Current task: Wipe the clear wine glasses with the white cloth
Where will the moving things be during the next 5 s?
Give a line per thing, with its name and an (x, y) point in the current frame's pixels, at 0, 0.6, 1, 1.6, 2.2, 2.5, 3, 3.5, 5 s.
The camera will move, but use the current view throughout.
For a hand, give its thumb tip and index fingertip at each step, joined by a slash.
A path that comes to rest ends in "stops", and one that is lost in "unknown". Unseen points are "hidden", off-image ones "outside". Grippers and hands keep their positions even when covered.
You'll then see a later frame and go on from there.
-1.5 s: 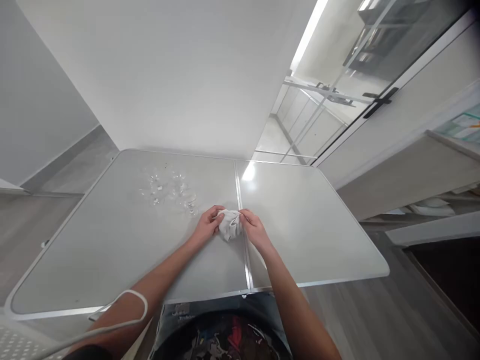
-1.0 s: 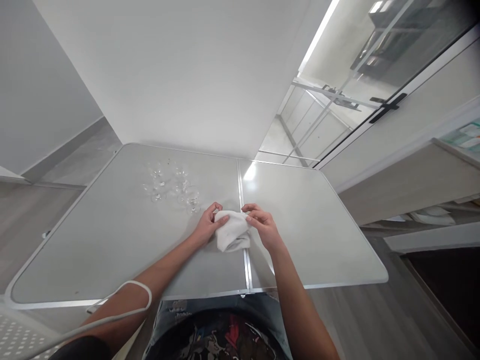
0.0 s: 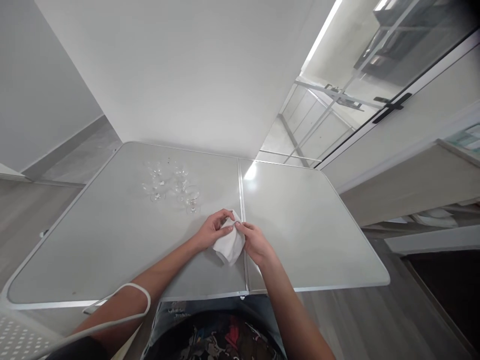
white cloth: (229, 243) (239, 226) (253, 217) (257, 215) (240, 205) (246, 207) (248, 205) stops
clear wine glass: (191, 201) (191, 201) (191, 201) (197, 198) (233, 208) (238, 209) (238, 208) (239, 206) (241, 206)
left hand: (234, 227)/(233, 221) (233, 229)/(238, 223) (210, 220)/(206, 218) (204, 204)/(193, 199) (233, 218)/(228, 208) (238, 217)/(232, 207) (236, 217)/(230, 206) (236, 218)/(230, 205) (232, 214)/(235, 202)
right hand: (238, 224)/(236, 226) (257, 218)/(259, 215) (268, 213)/(266, 212) (273, 211)/(272, 207) (245, 206)/(243, 189) (252, 210)/(244, 195) (249, 209)/(244, 194) (257, 208)/(244, 195) (257, 203)/(250, 193)

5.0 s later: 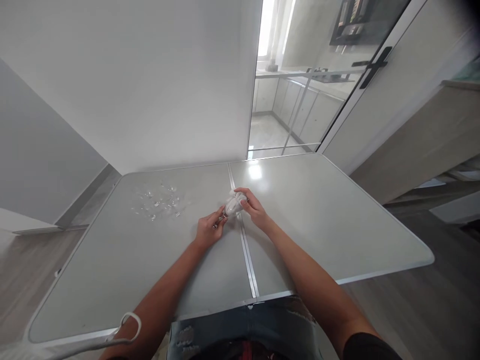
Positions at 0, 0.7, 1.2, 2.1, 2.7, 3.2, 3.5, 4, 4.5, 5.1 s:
white cloth: (235, 203) (230, 196) (224, 199) (225, 201) (225, 213) (221, 218) (220, 230) (222, 229) (231, 206) (236, 206)
clear wine glass: (229, 209) (225, 207) (219, 213) (224, 212) (220, 207) (214, 210) (214, 212) (214, 212) (212, 211) (218, 221)
left hand: (224, 219)/(225, 206) (223, 215)/(222, 204) (220, 220)/(217, 223) (224, 220)/(219, 218) (223, 213)/(214, 205) (218, 214)/(217, 196) (217, 215)/(219, 202) (216, 212)/(217, 202) (220, 217)/(212, 200) (231, 230)/(221, 211)
right hand: (240, 202)/(234, 194) (243, 193)/(225, 192) (223, 223)/(211, 215) (225, 214)/(219, 209) (233, 202)/(223, 200) (219, 216)/(216, 212) (217, 223)/(219, 229) (218, 221)/(225, 229) (231, 201)/(228, 203) (230, 207)/(232, 206)

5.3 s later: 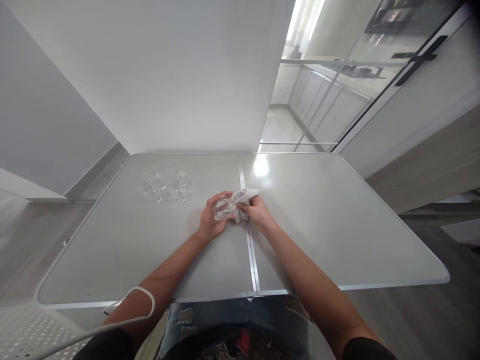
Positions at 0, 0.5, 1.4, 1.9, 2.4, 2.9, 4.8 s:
white cloth: (241, 202) (242, 207) (243, 219) (250, 217) (265, 209) (277, 203) hidden
clear wine glass: (225, 209) (227, 207) (216, 200) (219, 203) (228, 205) (280, 179) hidden
left hand: (238, 220)/(224, 197) (239, 219)/(225, 197) (228, 203)/(212, 188) (231, 207)/(217, 191) (238, 215)/(227, 194) (237, 210)/(230, 196) (231, 206)/(231, 206)

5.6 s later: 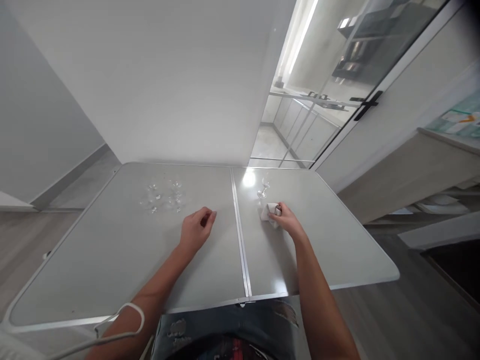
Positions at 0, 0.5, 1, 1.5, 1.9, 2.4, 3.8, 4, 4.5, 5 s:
white cloth: (270, 214) (262, 217) (247, 202) (232, 219) (234, 221) (236, 217) (258, 201) (250, 206) (231, 219) (235, 214)
clear wine glass: (175, 201) (175, 203) (223, 217) (223, 226) (225, 231) (230, 224) (227, 219) (224, 217) (229, 229) (219, 214)
left hand: (213, 214)/(210, 221) (186, 208)/(167, 204) (222, 225)/(215, 213) (227, 236)/(222, 220) (226, 231)/(227, 232) (231, 233)/(226, 220) (227, 228)/(224, 213) (223, 224)/(223, 220) (222, 233)/(225, 228) (222, 223)/(219, 231)
right hand: (269, 211)/(272, 209) (260, 207)/(262, 211) (242, 211)/(244, 205) (235, 221)/(232, 217) (239, 221)/(235, 218) (241, 217)/(237, 217) (262, 203)/(254, 199) unknown

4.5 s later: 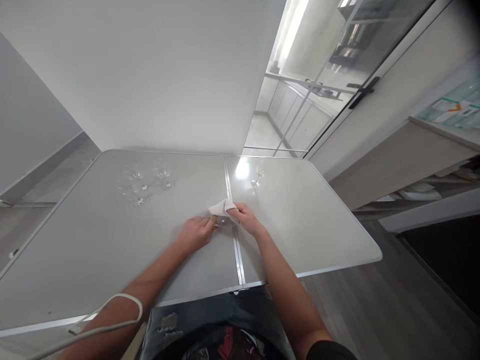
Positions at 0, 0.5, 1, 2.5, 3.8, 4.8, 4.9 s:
white cloth: (224, 209) (228, 204) (221, 208) (217, 231) (214, 222) (220, 221) (221, 227)
clear wine glass: (222, 220) (211, 205) (219, 218) (207, 208) (202, 203) (204, 212) (205, 216)
left hand: (215, 224)/(217, 219) (214, 213)/(212, 222) (213, 227)/(213, 229) (207, 209)/(210, 200) (200, 205)/(197, 193) (217, 222)/(203, 205) (217, 221)/(202, 204)
right hand: (227, 208)/(225, 216) (231, 207)/(225, 204) (218, 212)/(219, 214) (210, 221)/(208, 219) (208, 219)/(206, 212) (219, 208)/(218, 199) (218, 208)/(218, 203)

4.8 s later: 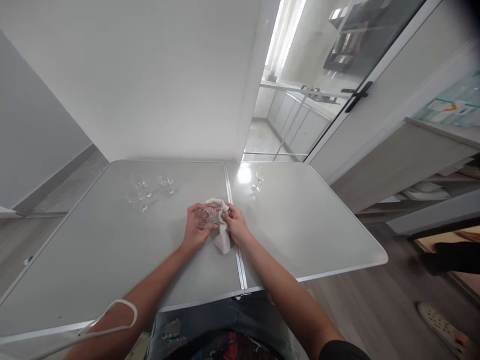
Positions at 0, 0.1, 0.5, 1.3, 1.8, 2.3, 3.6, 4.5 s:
white cloth: (221, 226) (222, 232) (225, 232) (231, 225) (240, 222) (261, 221) (275, 224) (249, 220)
clear wine glass: (205, 217) (207, 221) (212, 221) (205, 210) (215, 216) (251, 201) (277, 184) (277, 184)
clear wine glass: (167, 184) (167, 184) (167, 184) (167, 184) (167, 184) (167, 184) (167, 184) (218, 209)
left hand: (218, 227)/(204, 210) (218, 226)/(204, 209) (220, 229)/(207, 211) (212, 217)/(194, 202) (219, 223)/(206, 204) (216, 221)/(210, 206) (182, 202)/(166, 196) (222, 217)/(215, 205)
right hand: (220, 213)/(219, 204) (219, 213)/(219, 209) (218, 214)/(218, 211) (233, 212)/(230, 211) (214, 225)/(212, 221) (241, 208)/(239, 206) (282, 214)/(286, 213) (259, 212)/(259, 215)

